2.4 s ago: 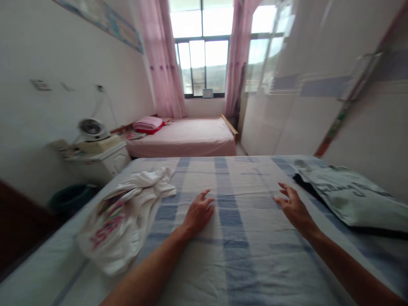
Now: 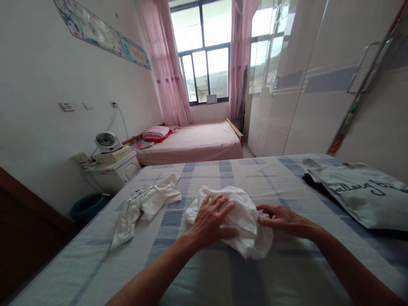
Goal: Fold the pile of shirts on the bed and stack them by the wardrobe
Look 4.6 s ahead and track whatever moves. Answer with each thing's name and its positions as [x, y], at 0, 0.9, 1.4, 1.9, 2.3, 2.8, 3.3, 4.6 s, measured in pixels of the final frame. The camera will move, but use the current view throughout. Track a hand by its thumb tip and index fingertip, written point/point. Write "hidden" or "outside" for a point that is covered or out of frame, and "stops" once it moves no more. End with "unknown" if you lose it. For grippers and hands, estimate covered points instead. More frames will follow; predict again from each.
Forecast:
white T-shirt with colorful pink print: [231, 219] [248, 218] [259, 217] [233, 219] [228, 221] [217, 226] [224, 189] [233, 232]
left hand: [238, 232]/[235, 208] [161, 197]/[165, 195] [205, 215]/[207, 205] [175, 174]/[174, 171] [211, 287]/[214, 266] [143, 270]/[152, 242] [165, 150]/[165, 153] [172, 211]/[173, 212]

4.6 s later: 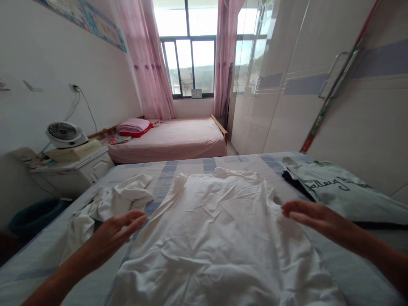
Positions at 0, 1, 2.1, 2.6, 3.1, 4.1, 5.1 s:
white T-shirt with colorful pink print: [217, 238] [209, 212] [214, 211] [215, 240] [210, 225] [208, 217] [215, 237]
left hand: [144, 222]/[147, 221] [158, 157]/[157, 153] [125, 239]/[132, 232] [144, 216]/[149, 216] [161, 183]/[156, 183] [162, 172]/[162, 166] [173, 239]/[179, 218]
right hand: [289, 221]/[284, 218] [244, 149]/[243, 144] [309, 228]/[300, 222] [293, 209]/[286, 208] [253, 177]/[255, 179] [236, 158]/[238, 154] [260, 225]/[253, 206]

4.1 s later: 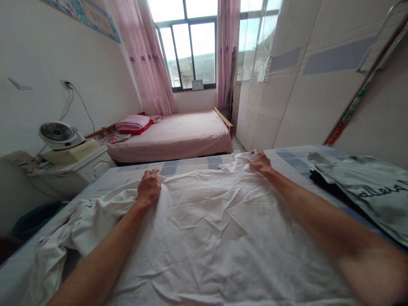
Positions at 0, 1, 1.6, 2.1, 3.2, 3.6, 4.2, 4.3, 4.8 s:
white T-shirt with colorful pink print: [217, 234] [230, 276] [230, 276] [230, 255] [222, 213] [228, 234] [231, 254] stops
left hand: [158, 177]/[159, 169] [170, 279]/[178, 243] outside outside [133, 241]/[130, 220] [102, 298]/[112, 255] [119, 287]/[125, 259] [124, 282]/[127, 253] [125, 281]/[132, 253]
right hand: [248, 155]/[250, 151] [294, 257]/[278, 224] outside outside [341, 238]/[335, 236] outside/[395, 258] [391, 268]/[371, 248] [349, 240]/[333, 225] [292, 224]/[285, 220]

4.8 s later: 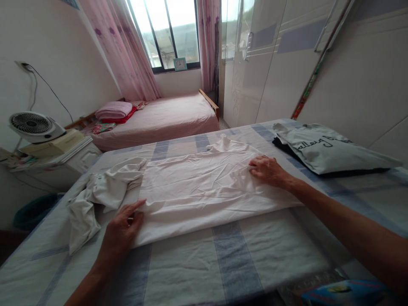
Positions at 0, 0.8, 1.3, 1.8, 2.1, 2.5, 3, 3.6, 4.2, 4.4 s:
white T-shirt with colorful pink print: [214, 193] [212, 194] [207, 199] [208, 190] [209, 200] [210, 200] [206, 200] [209, 202] hidden hidden
left hand: [143, 211]/[144, 200] [159, 206]/[163, 190] [157, 166]/[160, 160] [150, 161]/[153, 154] [144, 204]/[157, 194] [139, 196]/[147, 193] [139, 208]/[147, 202] [161, 193]/[159, 181] [197, 187]/[200, 177] [265, 190]/[263, 176]
right hand: [253, 170]/[250, 169] [264, 179]/[259, 168] [228, 143]/[228, 137] [235, 130]/[234, 129] [263, 176]/[252, 169] [268, 174]/[260, 171] [267, 194]/[261, 193] [257, 165]/[254, 157] unknown

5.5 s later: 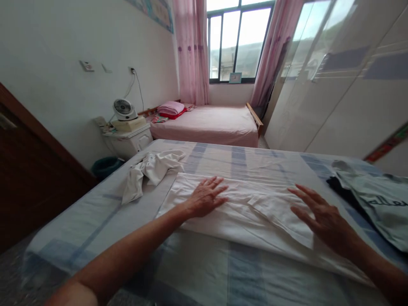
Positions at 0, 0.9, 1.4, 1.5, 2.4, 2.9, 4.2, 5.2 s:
white T-shirt with colorful pink print: [245, 212] [232, 212] [234, 212] [234, 212] [236, 211] [239, 211] [285, 223] [285, 223]
left hand: [226, 201]/[228, 188] [179, 186]/[182, 189] [191, 185]/[195, 177] [192, 187]/[194, 177] [183, 191]/[178, 195] [188, 187]/[186, 190] [275, 215]/[276, 201] [241, 216]/[255, 221]
right hand: [292, 209]/[286, 194] [279, 204]/[272, 194] [273, 200]/[270, 187] [272, 203]/[268, 191] [268, 206]/[265, 191] [279, 202]/[269, 186] [296, 200]/[293, 184] [333, 263]/[315, 235]

